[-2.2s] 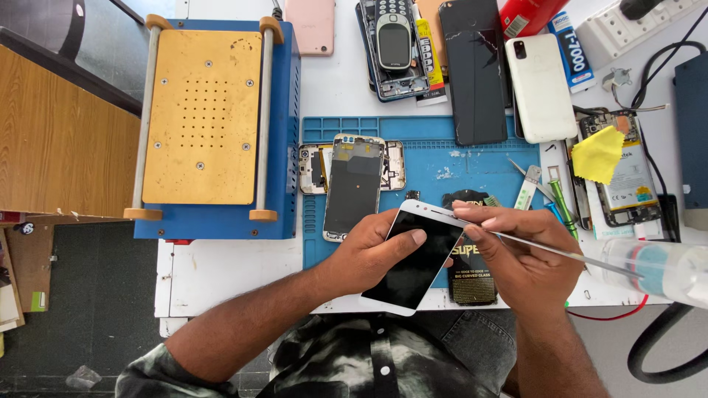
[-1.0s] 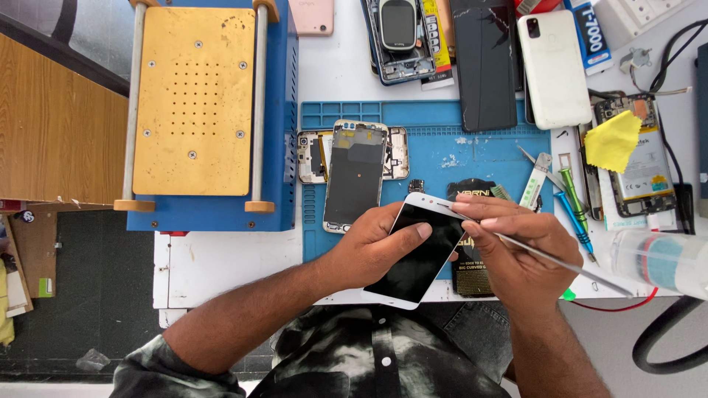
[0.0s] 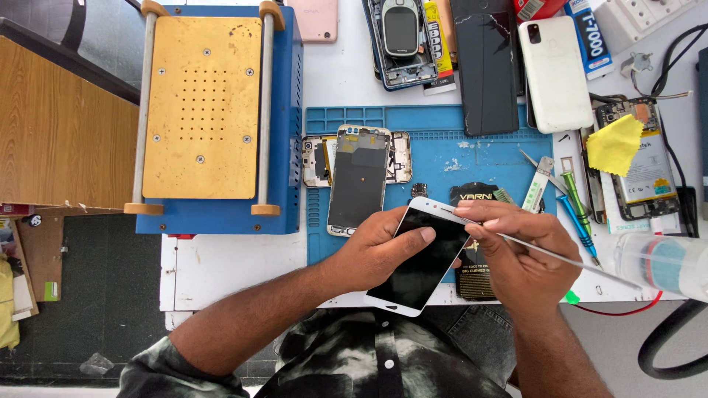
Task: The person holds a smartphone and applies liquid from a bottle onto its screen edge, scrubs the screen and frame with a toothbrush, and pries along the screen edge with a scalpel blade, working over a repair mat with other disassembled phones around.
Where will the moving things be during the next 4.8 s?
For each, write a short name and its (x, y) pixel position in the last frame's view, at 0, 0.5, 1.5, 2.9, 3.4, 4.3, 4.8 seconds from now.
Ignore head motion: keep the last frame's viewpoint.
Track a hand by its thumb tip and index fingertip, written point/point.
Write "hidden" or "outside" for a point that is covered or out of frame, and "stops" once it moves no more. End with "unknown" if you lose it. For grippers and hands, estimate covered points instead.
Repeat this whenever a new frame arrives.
white-framed phone screen assembly: (419, 256) (420, 246) (418, 240) (416, 247) (410, 239) (413, 245) (415, 248)
metal scalpel: (542, 250) (547, 262) (541, 256) (545, 250) (519, 275) (534, 276) (533, 275)
left hand: (429, 232)/(449, 229) (429, 223)/(450, 219) (426, 218)/(449, 213) (428, 227)/(448, 227) (423, 216)/(444, 215) (426, 221)/(446, 221) (428, 226)/(447, 224)
right hand: (479, 226)/(495, 222) (475, 222)/(497, 218) (468, 218)/(484, 209) (472, 221)/(488, 214) (455, 220)/(468, 215) (460, 223)/(472, 220) (459, 226)/(473, 222)

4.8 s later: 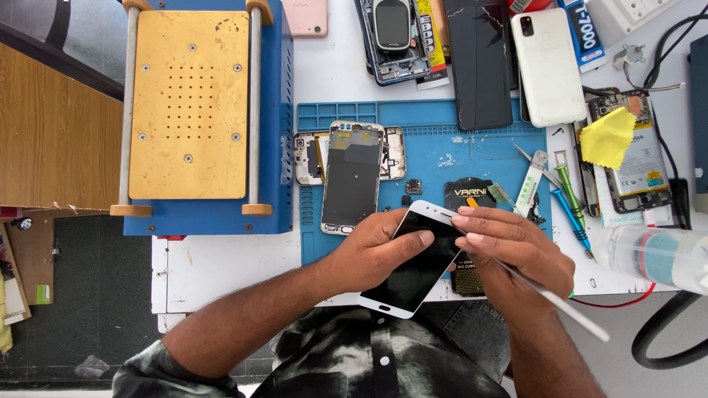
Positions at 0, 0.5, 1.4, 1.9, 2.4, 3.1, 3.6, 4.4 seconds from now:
metal scalpel: (534, 286) (562, 266) (526, 292) (504, 294) (553, 247) (543, 265) (545, 270) (569, 254)
left hand: (427, 237)/(447, 233) (427, 238)/(448, 235) (422, 233)/(441, 236) (422, 231)/(437, 236) (425, 241)/(446, 239) (425, 239)/(445, 240) (423, 232)/(442, 230) (414, 214)/(447, 207)
right hand: (459, 237)/(472, 233) (476, 234)/(491, 226) (453, 232)/(470, 232) (452, 234)/(469, 239) (477, 230)/(490, 230) (469, 236)/(481, 230) (469, 230)/(483, 224) (490, 221)/(503, 221)

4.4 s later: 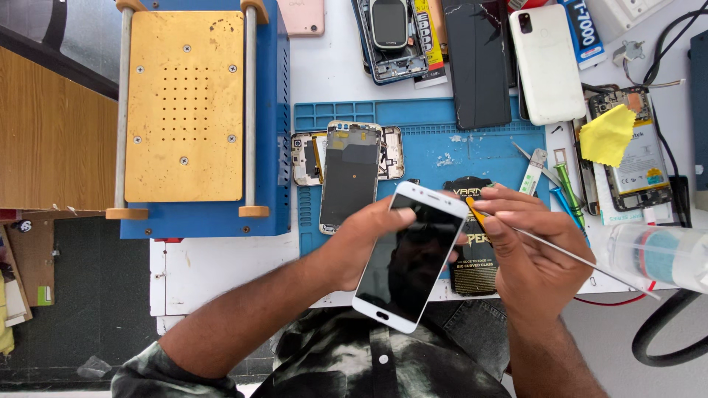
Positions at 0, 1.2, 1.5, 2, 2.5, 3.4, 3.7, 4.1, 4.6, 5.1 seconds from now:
white-framed phone screen assembly: (410, 256) (400, 242) (403, 242) (404, 239) (403, 240) (411, 247) (411, 249) (407, 247) (409, 250) (411, 252)
metal scalpel: (564, 252) (489, 282) (462, 273) (480, 272) (481, 266) (483, 281) (534, 294) (517, 287) (496, 279) (545, 228)
green toothbrush: hidden (488, 243) (448, 225) (463, 224) (466, 219) (465, 230) (512, 239) (496, 236) (477, 227) (545, 196)
left hand: (411, 212)/(444, 205) (408, 210)/(445, 175) (414, 211)/(446, 177) (417, 217)/(448, 194) (411, 218)/(445, 196) (421, 225)/(451, 220) (420, 230)/(458, 215) (418, 227)/(455, 210) (421, 230)/(456, 215) (416, 226)/(459, 211)
right hand: (487, 220)/(500, 220) (494, 258)/(491, 221) (470, 254)/(455, 213) (485, 258)/(469, 214) (490, 254)/(472, 213) (495, 265)/(476, 225) (516, 266)/(515, 224) (507, 267)/(501, 227) (504, 263)/(485, 222) (542, 228)/(552, 194)

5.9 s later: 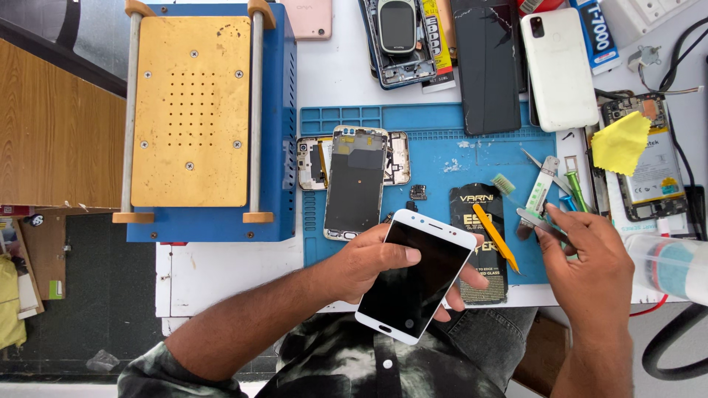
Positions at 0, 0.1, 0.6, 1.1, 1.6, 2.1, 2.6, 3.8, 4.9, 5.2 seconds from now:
metal scalpel: (545, 227) (548, 226) (615, 241) (596, 277) (571, 329) (567, 334) (551, 334) (530, 339) (521, 350) (532, 345)
left hand: (414, 252)/(466, 244) (414, 252)/(466, 244) (418, 253)/(467, 238) (419, 249)/(471, 233) (421, 248)/(469, 233) (422, 251)/(472, 235) (422, 250)/(471, 234) (414, 222)/(465, 220) stops
right hand: (539, 233)/(550, 204) (538, 231)/(551, 207) (618, 236)/(570, 227) (560, 259)/(554, 250) (535, 303)/(533, 285) (535, 305)/(536, 288) (528, 300)/(540, 274) (523, 317)/(525, 292) (524, 324)/(518, 306) (520, 316)/(527, 308)

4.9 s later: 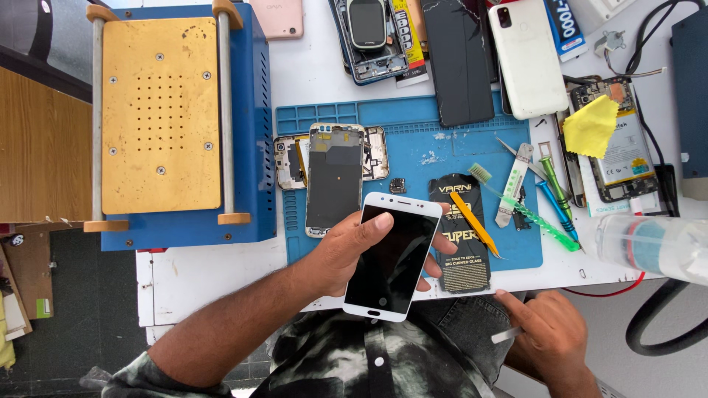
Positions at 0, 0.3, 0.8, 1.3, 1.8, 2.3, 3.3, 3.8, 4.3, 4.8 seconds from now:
white-framed phone screen assembly: (393, 256) (392, 258) (387, 250) (423, 239) (416, 259) (395, 300) (395, 305) stops
metal scalpel: (506, 335) (515, 329) (512, 295) (508, 252) (512, 264) (576, 238) (520, 199) (519, 198) (519, 198) (512, 198)
left hand: (385, 213)/(440, 210) (384, 214)/(440, 211) (359, 186)/(427, 183) (398, 220)/(396, 161) (391, 217)/(413, 222) (412, 251)/(417, 264) (418, 267)/(407, 282) stops
right hand: (508, 309)/(501, 292) (504, 302)/(509, 293) (529, 228)/(539, 224) (458, 254)/(453, 232) (476, 256)/(446, 252) (547, 230)/(541, 224) (473, 232)/(482, 210) (474, 231)/(480, 209) (472, 230)/(480, 211) (469, 227)/(475, 210)

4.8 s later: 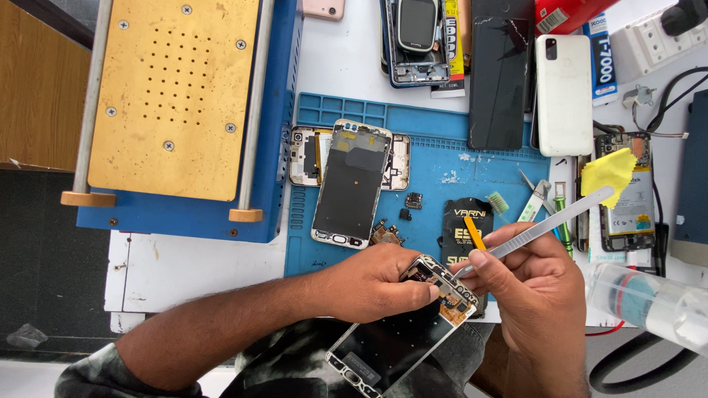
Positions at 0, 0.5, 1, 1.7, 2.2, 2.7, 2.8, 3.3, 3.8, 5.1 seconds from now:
metal scalpel: (532, 234) (532, 234) (535, 242) (534, 239) (537, 241) (541, 246) (539, 243) (544, 245) (543, 247) (532, 243)
right hand: (484, 255)/(491, 239) (482, 251)/(494, 236) (492, 259)/(501, 241) (488, 256)/(498, 241) (489, 255)/(499, 239) (489, 264)/(502, 248) (489, 262)/(499, 247) (493, 261)/(505, 244) (491, 265)/(504, 250) (483, 257)/(492, 244)

